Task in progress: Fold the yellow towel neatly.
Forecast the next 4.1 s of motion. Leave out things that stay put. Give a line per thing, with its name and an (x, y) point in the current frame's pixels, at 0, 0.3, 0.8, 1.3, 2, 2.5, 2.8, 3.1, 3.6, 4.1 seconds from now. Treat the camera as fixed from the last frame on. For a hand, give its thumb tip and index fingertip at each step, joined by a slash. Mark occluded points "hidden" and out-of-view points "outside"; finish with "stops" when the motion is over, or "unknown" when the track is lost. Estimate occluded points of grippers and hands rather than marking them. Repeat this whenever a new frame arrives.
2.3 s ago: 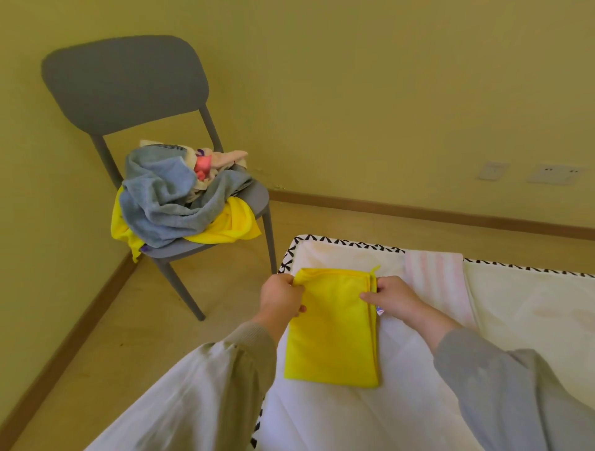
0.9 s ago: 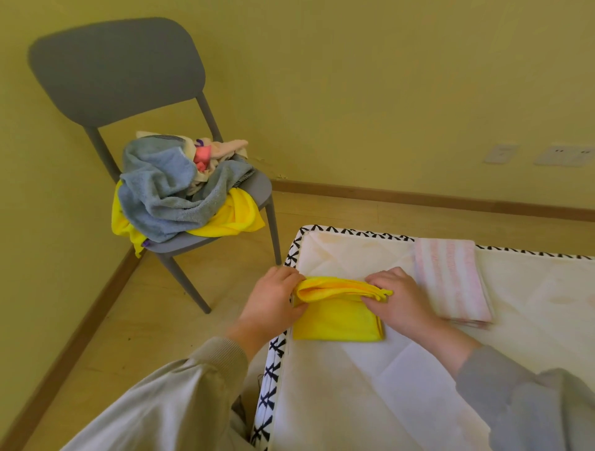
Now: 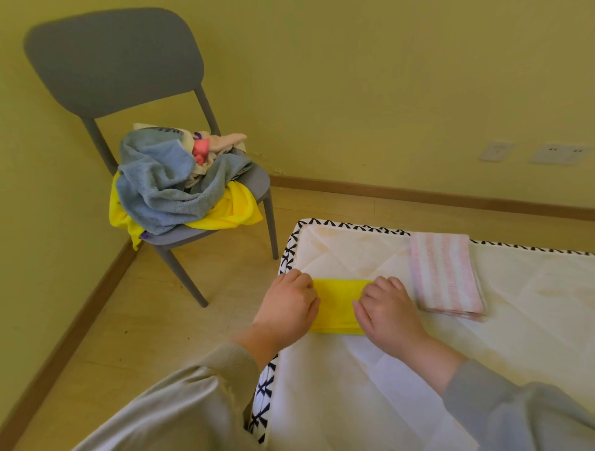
yellow towel: (337, 306) (328, 307) (336, 309) (344, 308) (369, 271) (438, 262) (441, 271) (437, 270) (433, 275) (454, 270)
left hand: (317, 300)/(309, 310) (325, 302)/(320, 272) (320, 305)/(309, 269) (338, 304)/(328, 295) (372, 278)/(352, 271) (368, 313)/(344, 257) (366, 313)/(345, 260) (367, 312)/(346, 261) (365, 300)/(350, 265) (335, 282)/(331, 256)
right hand: (354, 297)/(366, 311) (332, 298)/(334, 290) (344, 304)/(353, 274) (356, 284)/(357, 276) (383, 260)/(386, 249) (459, 246)/(457, 234) (464, 261)/(457, 252) (460, 246)/(469, 221) (422, 261)/(428, 240) (402, 249)/(411, 226)

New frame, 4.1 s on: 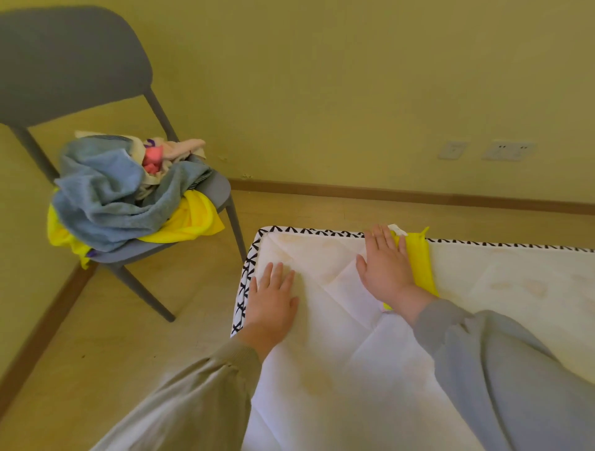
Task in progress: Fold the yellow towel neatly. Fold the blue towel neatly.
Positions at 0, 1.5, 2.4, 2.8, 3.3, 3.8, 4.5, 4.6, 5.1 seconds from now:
yellow towel: (411, 268) hidden hidden hidden hidden (414, 283) stops
blue towel: (113, 193) (107, 186) (100, 155) (84, 103) (89, 89) (247, 230) (314, 309) (316, 326) (301, 315)
left hand: (294, 290)/(290, 264) (98, 211)/(101, 190) (62, 154)/(61, 124) (89, 149)/(40, 105) (119, 83)/(58, 26) (204, 126)/(211, 138) (268, 256)/(235, 226) (264, 298)/(239, 261) (297, 322)/(295, 301)
right hand: (359, 252)/(367, 228) (150, 213)/(143, 214) (118, 134)/(95, 128) (76, 35)/(45, 24) outside (241, 177)/(237, 155) (326, 259)/(334, 238) (333, 287)/(349, 252) (329, 342)/(324, 307)

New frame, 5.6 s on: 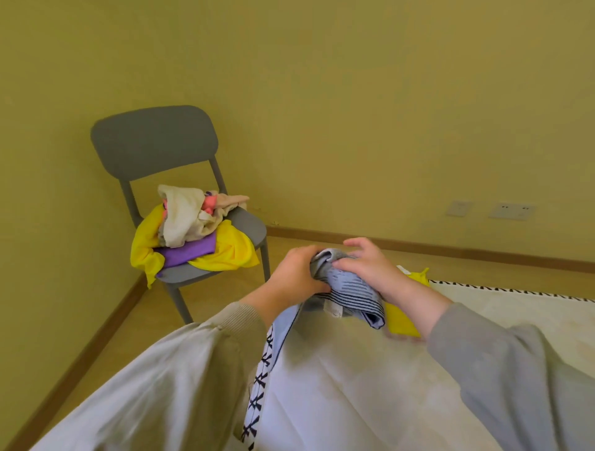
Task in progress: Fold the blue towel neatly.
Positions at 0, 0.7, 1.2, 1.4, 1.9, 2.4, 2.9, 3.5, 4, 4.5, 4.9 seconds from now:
blue towel: (339, 286) (314, 250) (327, 245) (318, 237) (296, 212) (302, 215) (149, 100) (28, 82) (208, 213) (210, 227) (184, 240)
left hand: (329, 286)/(328, 253) (311, 164)/(315, 187) (320, 113)/(318, 109) (293, 40)/(303, 86) outside/(299, 41) outside/(303, 14) outside outside (150, 34)/(161, 68) (129, 70)/(138, 85) (38, 106)/(45, 122)
right hand: (329, 266)/(338, 246) (344, 168)/(342, 169) (338, 83)/(351, 95) (339, 49)/(373, 76) (287, 44)/(290, 81) (306, 136)/(313, 132) outside outside (210, 118)/(206, 112) (291, 155)/(303, 163) (321, 91)/(297, 79)

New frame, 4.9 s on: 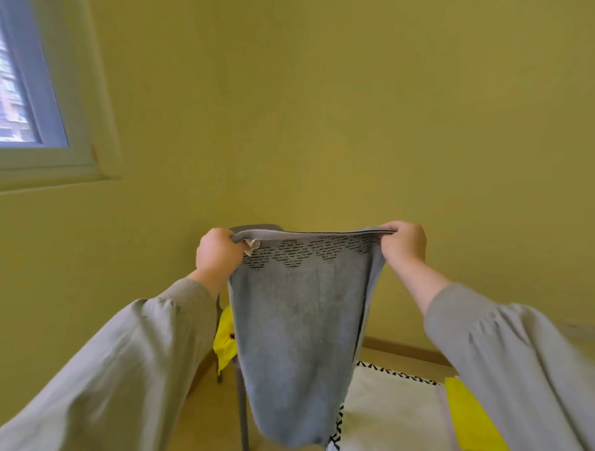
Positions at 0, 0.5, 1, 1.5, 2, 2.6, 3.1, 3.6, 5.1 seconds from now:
blue towel: (300, 325) (341, 288) (381, 291) (382, 367) (374, 438) outside outside outside (386, 437)
pink and white striped towel: (446, 418) (446, 418) (446, 418) (446, 418) (446, 418) (446, 418) (446, 418) (446, 418) (445, 396)
left hand: (238, 243)/(239, 250) (296, 143)/(307, 156) (322, 163)/(327, 166) (323, 265)/(326, 277) (326, 357)/(329, 363) (391, 424)/(386, 401) (388, 417)/(380, 391) (384, 419)/(376, 394) outside
right hand: (390, 239)/(375, 232) (404, 142)/(403, 156) (435, 155)/(434, 169) (449, 273)/(447, 284) (434, 367)/(435, 369) (432, 426)/(431, 430) (417, 394)/(418, 404) (405, 385)/(408, 369) (457, 438)/(451, 439)

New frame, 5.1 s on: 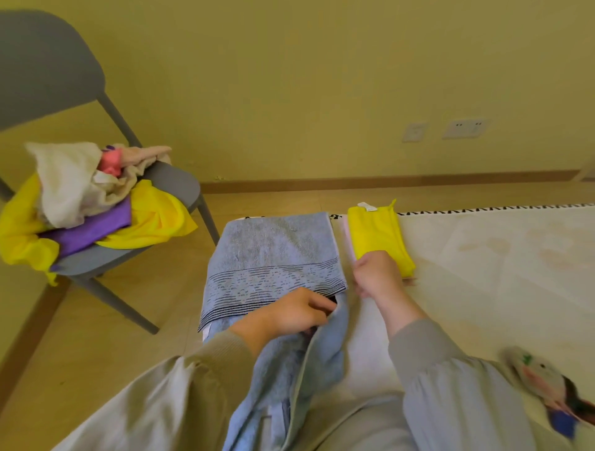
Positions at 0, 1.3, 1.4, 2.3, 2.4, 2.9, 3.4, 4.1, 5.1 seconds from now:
yellow towel: (379, 237) (391, 239) (404, 237) (424, 237) stops
blue towel: (279, 302) (279, 290) (277, 288) (285, 303) (283, 306) (279, 303) (307, 288) (305, 293) (305, 297)
pink and white striped towel: (349, 240) (396, 278) (407, 276) (391, 248) stops
left hand: (321, 322)/(345, 322) (330, 281)/(322, 252) (329, 281)/(322, 252) (318, 287)/(310, 255) (299, 284)/(300, 260) (231, 243)/(219, 239) (259, 239)/(247, 212) (247, 261)/(231, 241) (294, 287)/(292, 259)
right hand: (359, 270)/(353, 272) (388, 238)/(407, 239) (406, 235)/(421, 237) (349, 244)/(359, 237) (333, 254)/(345, 260) (323, 241)/(327, 246) (354, 220)/(374, 193) (316, 263)/(329, 240) (362, 314)/(365, 304)

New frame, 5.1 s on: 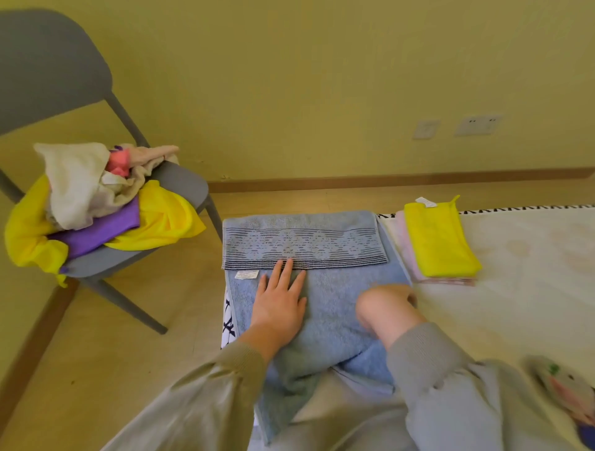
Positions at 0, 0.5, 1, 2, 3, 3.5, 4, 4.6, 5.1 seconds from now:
blue towel: (316, 302) (313, 305) (315, 281) (321, 300) (314, 308) (318, 324) (319, 324) (317, 305) (315, 305)
left hand: (305, 291)/(303, 263) (326, 359)/(303, 350) (281, 320)/(293, 306) (321, 334)/(297, 361) (248, 279)/(252, 269) (278, 296)/(269, 299) (241, 251)/(240, 236) (229, 227)/(227, 234) (260, 241)/(259, 221)
right hand: (376, 321)/(378, 310) (348, 360)/(366, 367) (348, 315)/(343, 308) (400, 301)/(401, 308) (338, 281)/(332, 271) (356, 282)/(355, 293) (339, 254)/(334, 242) (352, 221)/(347, 224) (314, 234)/(323, 207)

